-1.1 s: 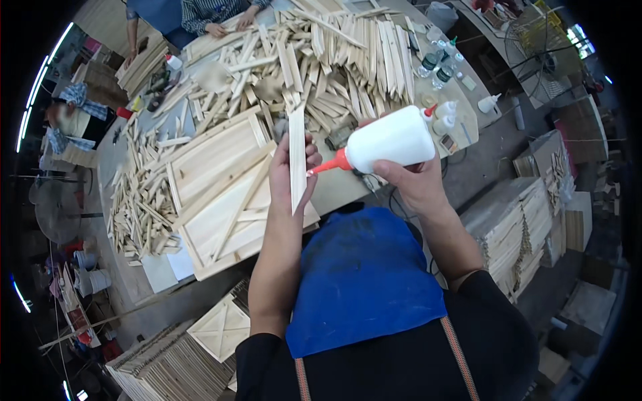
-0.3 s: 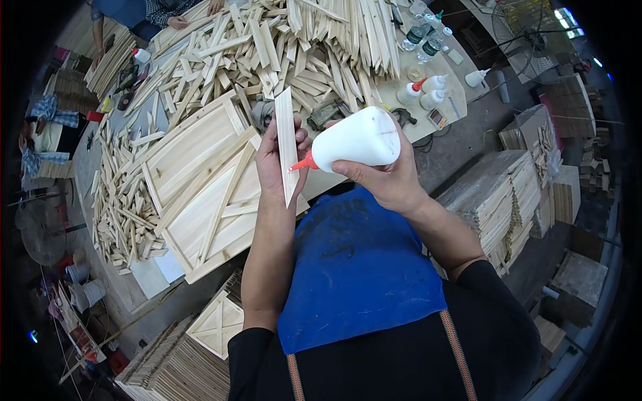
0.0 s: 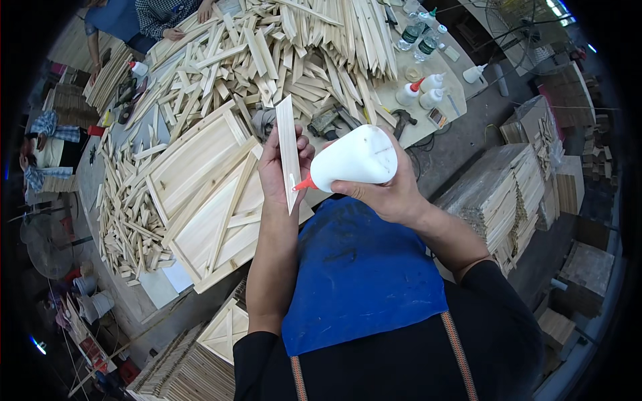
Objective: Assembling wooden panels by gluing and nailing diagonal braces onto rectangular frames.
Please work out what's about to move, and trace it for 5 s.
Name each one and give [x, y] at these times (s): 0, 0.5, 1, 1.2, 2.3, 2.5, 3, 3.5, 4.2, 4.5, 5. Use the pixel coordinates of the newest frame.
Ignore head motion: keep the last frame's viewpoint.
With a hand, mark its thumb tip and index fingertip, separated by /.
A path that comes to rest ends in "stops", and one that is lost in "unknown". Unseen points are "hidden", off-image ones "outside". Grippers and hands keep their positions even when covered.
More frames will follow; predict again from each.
white glue bottle with red nozzle: [351, 159] [391, 75] [333, 162] [316, 160] stops
short wooden brace slat: [288, 152] [298, 170] [226, 234] [208, 258] [201, 232] [203, 231] [206, 224] stops
olive pneumatic nail gun: [330, 121] [330, 121] [330, 121] [330, 121] [330, 121] [330, 121] [330, 121] [330, 121] [313, 129] [317, 126] [262, 189]
left hand: [275, 128]/[291, 122] [288, 145]/[305, 137] [212, 215]/[225, 206] [189, 245]/[199, 234] [211, 233]/[210, 221] [212, 234]/[213, 222] [212, 229]/[212, 217] stops
right hand: [335, 189]/[346, 140] [370, 85]/[381, 68] [338, 149]/[325, 161] [318, 149]/[305, 159] [345, 164]/[334, 172] [341, 167]/[332, 172] [326, 172]/[321, 176] [329, 170]/[324, 174] [347, 151]/[349, 128] [353, 139]/[359, 120] [329, 176]/[338, 178]

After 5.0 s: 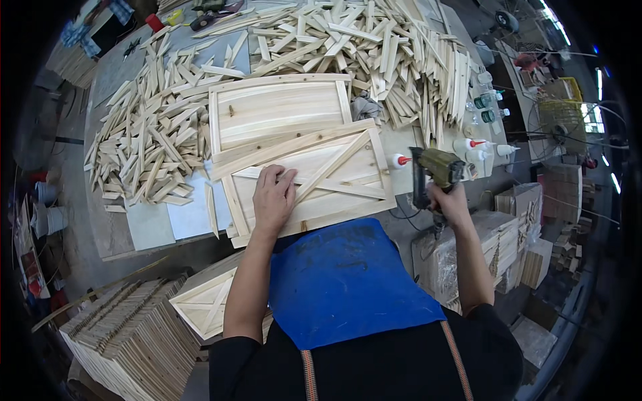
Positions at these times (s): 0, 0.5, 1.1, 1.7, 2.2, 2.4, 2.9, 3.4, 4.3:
short wooden brace slat: [268, 176] [274, 173] [267, 173] [267, 173] [267, 173] [267, 173] [267, 173] [246, 190] [200, 363]
wooden panel with diagonal braces: [308, 182] [308, 182] [308, 182] [308, 182] [308, 182] [308, 182] [310, 183] [294, 185] [225, 354]
olive pneumatic nail gun: [436, 172] [341, 178] [339, 182] [280, 167] [276, 163] [320, 162] [446, 181] [420, 164] [405, 142]
left hand: [291, 183]/[294, 172] [295, 184]/[297, 171] [272, 184]/[270, 161] [242, 175]/[236, 159] [244, 175]/[237, 161] [242, 175]/[236, 160] [316, 195]/[315, 171] [302, 198]/[297, 180] [220, 362]/[227, 366]
right hand: [429, 183]/[431, 187] [335, 190]/[344, 189] [334, 195]/[345, 197] [275, 182]/[286, 180] [273, 179]/[282, 171] [312, 178]/[325, 179] [433, 191]/[437, 194] [417, 174]/[423, 171] [397, 153]/[406, 142]

